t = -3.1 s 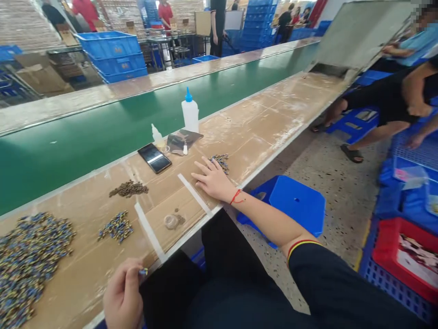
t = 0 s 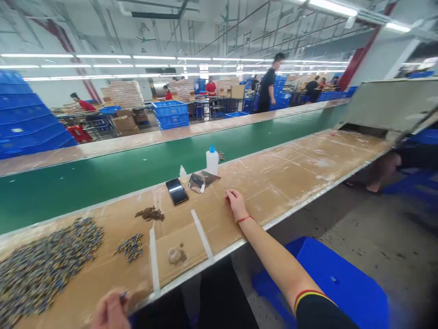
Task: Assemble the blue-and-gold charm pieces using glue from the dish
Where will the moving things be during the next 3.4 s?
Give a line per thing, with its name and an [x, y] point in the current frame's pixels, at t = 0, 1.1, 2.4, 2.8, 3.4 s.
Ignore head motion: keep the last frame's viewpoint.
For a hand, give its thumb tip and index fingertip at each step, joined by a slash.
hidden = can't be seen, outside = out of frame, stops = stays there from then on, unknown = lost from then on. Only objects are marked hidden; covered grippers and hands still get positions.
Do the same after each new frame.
blue-and-gold charm piece: [124, 297] [193, 293] [203, 250] [211, 239] [206, 260]
left hand: [124, 283]/[130, 287] [187, 287]/[193, 300] unknown
right hand: [220, 199]/[221, 192] [189, 294]/[186, 296] [208, 242]/[205, 245] [210, 242]/[209, 238] [205, 263]/[203, 269]

